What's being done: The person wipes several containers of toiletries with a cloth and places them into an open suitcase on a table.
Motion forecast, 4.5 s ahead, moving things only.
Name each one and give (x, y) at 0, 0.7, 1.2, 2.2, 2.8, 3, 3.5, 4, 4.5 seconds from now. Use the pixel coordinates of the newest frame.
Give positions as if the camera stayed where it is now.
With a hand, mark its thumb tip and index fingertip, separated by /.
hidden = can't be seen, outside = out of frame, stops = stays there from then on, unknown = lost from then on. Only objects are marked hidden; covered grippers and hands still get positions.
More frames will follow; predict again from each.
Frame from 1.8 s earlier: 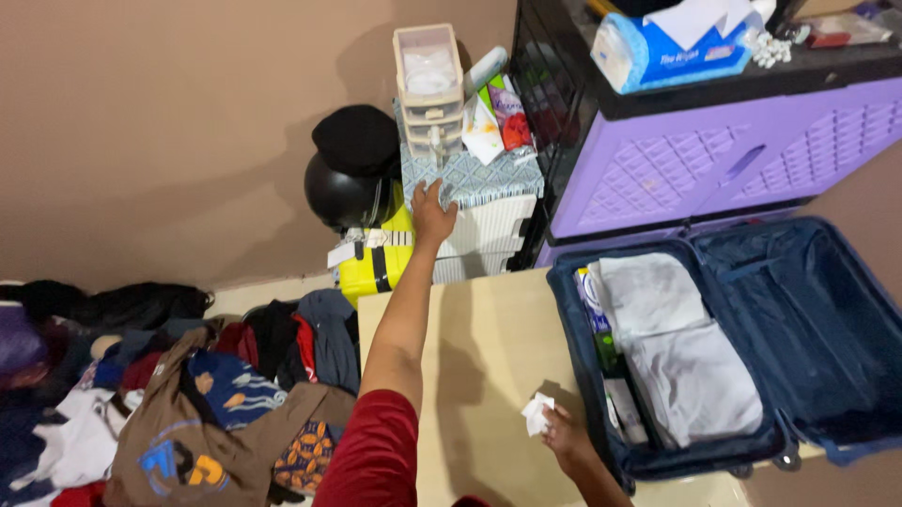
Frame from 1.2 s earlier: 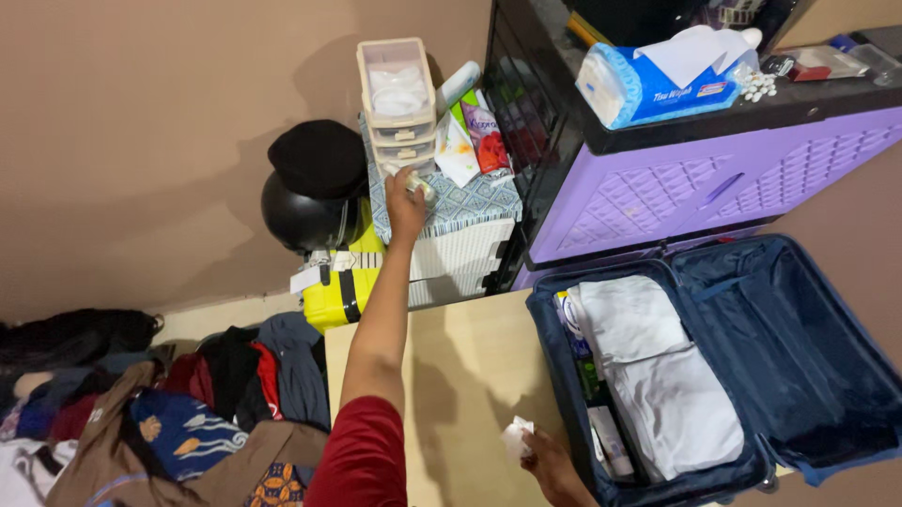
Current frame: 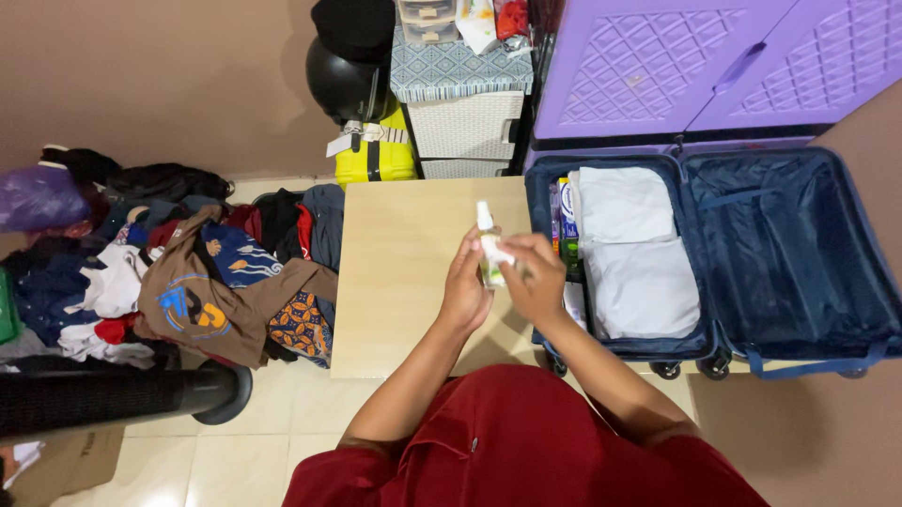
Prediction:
white wiping tissue: (498, 252) (500, 275) (507, 262) (511, 228) (530, 217) (525, 220) (526, 220) (535, 214) (520, 224)
small clear spray bottle with yellow-green label: (489, 249) (488, 235) (483, 232) (496, 242) (513, 264) (507, 268) (512, 264) (497, 256) (502, 244)
left hand: (475, 242)/(489, 224) (467, 227)/(477, 202) (461, 223)/(473, 198) (472, 230)/(503, 215) (496, 247)/(524, 249) (498, 243)/(524, 262) (501, 252)/(510, 255) (482, 236)/(505, 244) (491, 245)/(497, 240)
right hand: (503, 262)/(502, 245) (503, 280)/(503, 266) (506, 259)/(504, 253) (510, 236)/(513, 221) (534, 219)/(526, 205) (511, 231)/(510, 215) (508, 226)/(520, 223) (527, 216)/(521, 215) (519, 230)/(515, 203)

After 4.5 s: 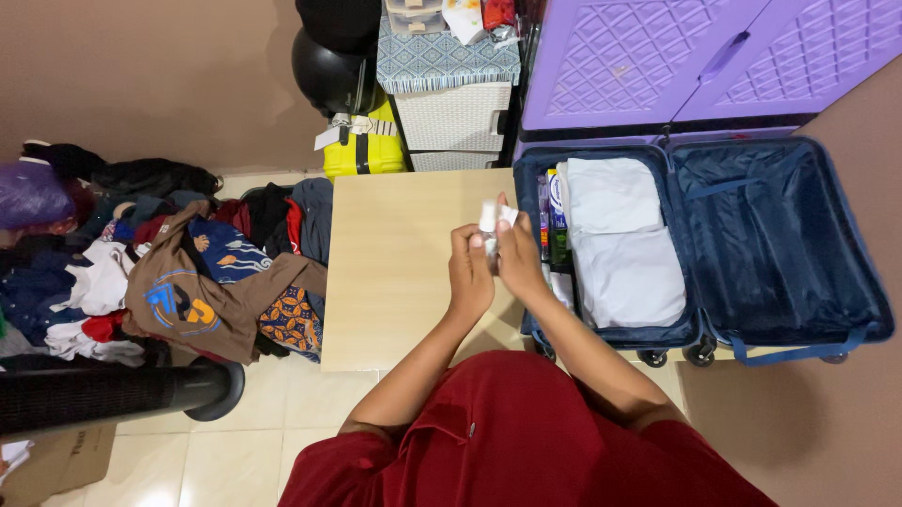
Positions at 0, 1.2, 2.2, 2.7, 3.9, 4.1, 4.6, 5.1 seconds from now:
white wiping tissue: (506, 217) (539, 302) (588, 288) (614, 281) (607, 309) (605, 312) (606, 308) (528, 296)
small clear spray bottle with yellow-green label: (489, 238) (518, 264) (597, 248) (581, 257) hidden hidden (555, 270) (555, 270)
left hand: (476, 237)/(482, 233) (527, 264)/(516, 253) (607, 249)/(590, 233) (577, 255)/(570, 247) (560, 255)/(561, 253) (560, 253)/(563, 251) (538, 232)/(535, 234) (476, 293)/(451, 278)
right hand: (504, 223)/(501, 197) (547, 289)/(541, 286) (594, 275)/(598, 264) (600, 280)/(608, 263) (595, 304)/(600, 293) (593, 308)/(597, 298) (615, 290)/(605, 286) (525, 299)/(521, 286)

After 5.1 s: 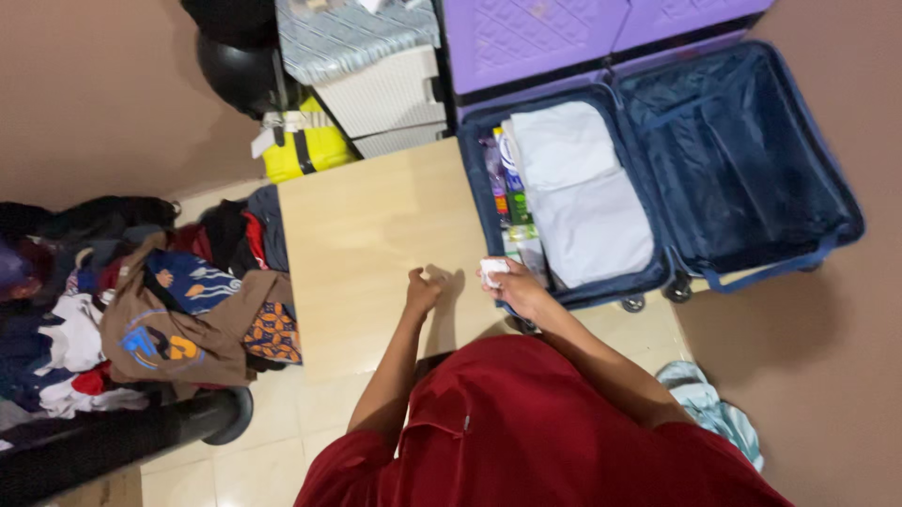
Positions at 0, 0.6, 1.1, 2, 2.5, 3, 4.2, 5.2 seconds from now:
white wiping tissue: (493, 272) (423, 308) (441, 299) (451, 277) (445, 270) (414, 259) hidden hidden
white refill pouch with yellow flowers: hidden outside outside outside (362, 85) (389, 203) (427, 296) (416, 275)
left hand: (444, 277)/(418, 266) (379, 212)/(358, 196) (386, 70)/(363, 57) (366, 7)/(355, 11) (368, 110)/(359, 118) (364, 227)/(368, 213) (414, 290)/(445, 271) (373, 281)/(419, 253)
right hand: (490, 276)/(485, 263) (422, 304)/(418, 296) (439, 289)/(436, 287) (450, 265)/(446, 265) (448, 260)/(447, 257) (408, 229)/(403, 222) (435, 290)/(444, 239) (430, 329)/(422, 285)

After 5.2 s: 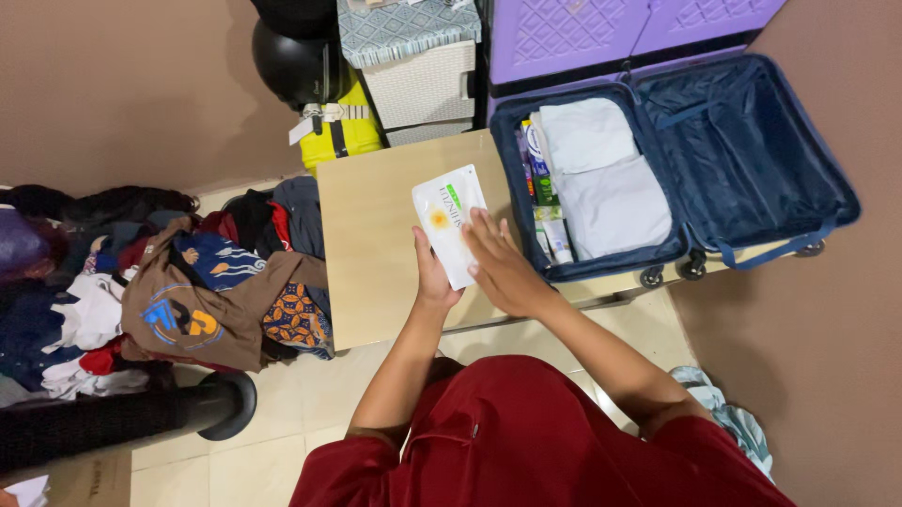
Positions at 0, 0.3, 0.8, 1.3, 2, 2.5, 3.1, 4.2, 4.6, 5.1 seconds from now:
white wiping tissue: hidden (410, 232) hidden hidden hidden hidden hidden (408, 223) (424, 167) (429, 169)
white refill pouch with yellow flowers: (455, 225) (451, 223) (409, 219) (429, 226) (435, 194) (442, 190) (457, 190) (429, 216) (437, 228) (426, 215)
left hand: (415, 228)/(457, 208) (409, 230)/(451, 201) (378, 211)/(415, 197) (395, 216)/(432, 198) (398, 197)/(437, 178) (421, 197)/(453, 184) (431, 199)/(423, 181) (406, 208)/(442, 184) (413, 220)/(447, 199) (405, 206)/(437, 183)
right hand: (471, 269)/(466, 226) (416, 247)/(402, 201) (400, 220)/(397, 180) (389, 211)/(373, 168) (449, 227)/(443, 187) (448, 245)/(438, 205) (486, 210)/(480, 211) (416, 228)/(397, 187) (429, 181)/(421, 139) (435, 249)/(417, 213)

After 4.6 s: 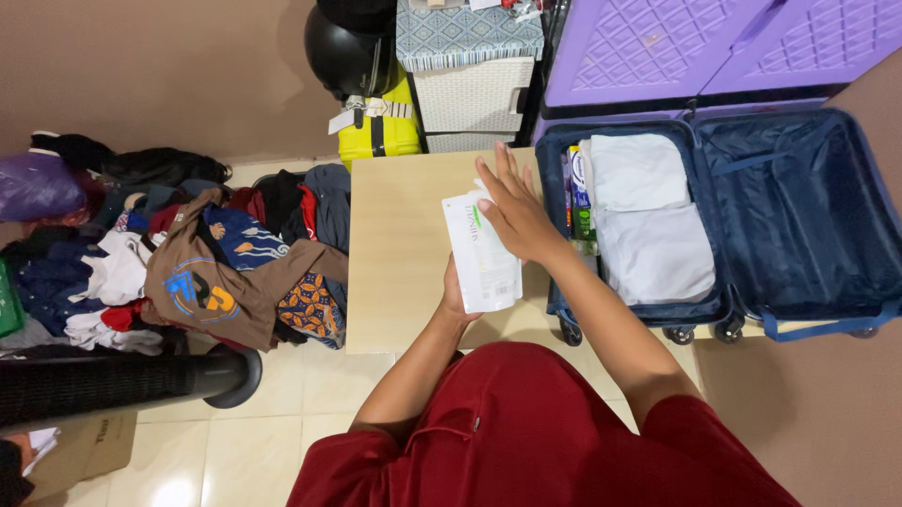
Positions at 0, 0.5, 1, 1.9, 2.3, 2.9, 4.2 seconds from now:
white wiping tissue: (481, 190) (486, 193) (492, 196) (448, 262) (454, 201) hidden (511, 282)
white refill pouch with yellow flowers: (482, 251) (474, 237) (492, 247) (484, 237) (482, 245) (479, 235) (479, 221)
left hand: (460, 240)/(496, 221) (454, 226)/(488, 205) (481, 240)/(508, 227) (457, 226)/(498, 213) (458, 225)/(495, 212) (451, 218)/(491, 201) (445, 222)/(487, 183)
right hand: (484, 205)/(481, 160) (481, 276)/(467, 237) (489, 205)/(496, 192) (472, 275)/(464, 264) (477, 216)/(469, 207) (494, 257)/(484, 248) (515, 281)/(510, 270)

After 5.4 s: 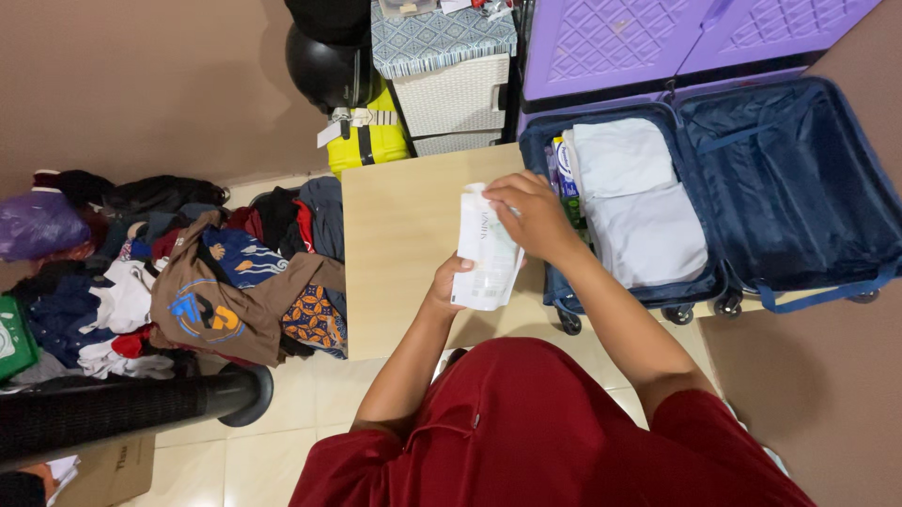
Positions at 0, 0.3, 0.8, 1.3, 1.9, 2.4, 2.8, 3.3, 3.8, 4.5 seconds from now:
white wiping tissue: (479, 193) (511, 200) (458, 214) (466, 246) (529, 250) (575, 254) (609, 256) (643, 264) (629, 279) (638, 275)
white refill pouch with yellow flowers: (488, 251) (480, 249) (487, 241) (487, 237) (498, 226) (550, 234) (572, 222) (620, 227) (601, 230) (579, 252)
left hand: (467, 266)/(505, 234) (454, 259)/(499, 231) (455, 227)/(490, 216) (448, 217)/(492, 204) (456, 207)/(507, 192) (510, 209)/(557, 200) (546, 199)/(582, 198) (599, 215)/(581, 206) (603, 242)/(574, 206) (587, 275)/(570, 257)
right hand: (496, 206)/(489, 199) (519, 211)/(513, 203) (478, 242)/(459, 229) (489, 266)/(467, 254) (523, 272)/(508, 259) (605, 228)/(598, 215) (615, 255)/(611, 236) (642, 246)/(631, 236) (635, 264)/(626, 263) (646, 263)/(638, 262)

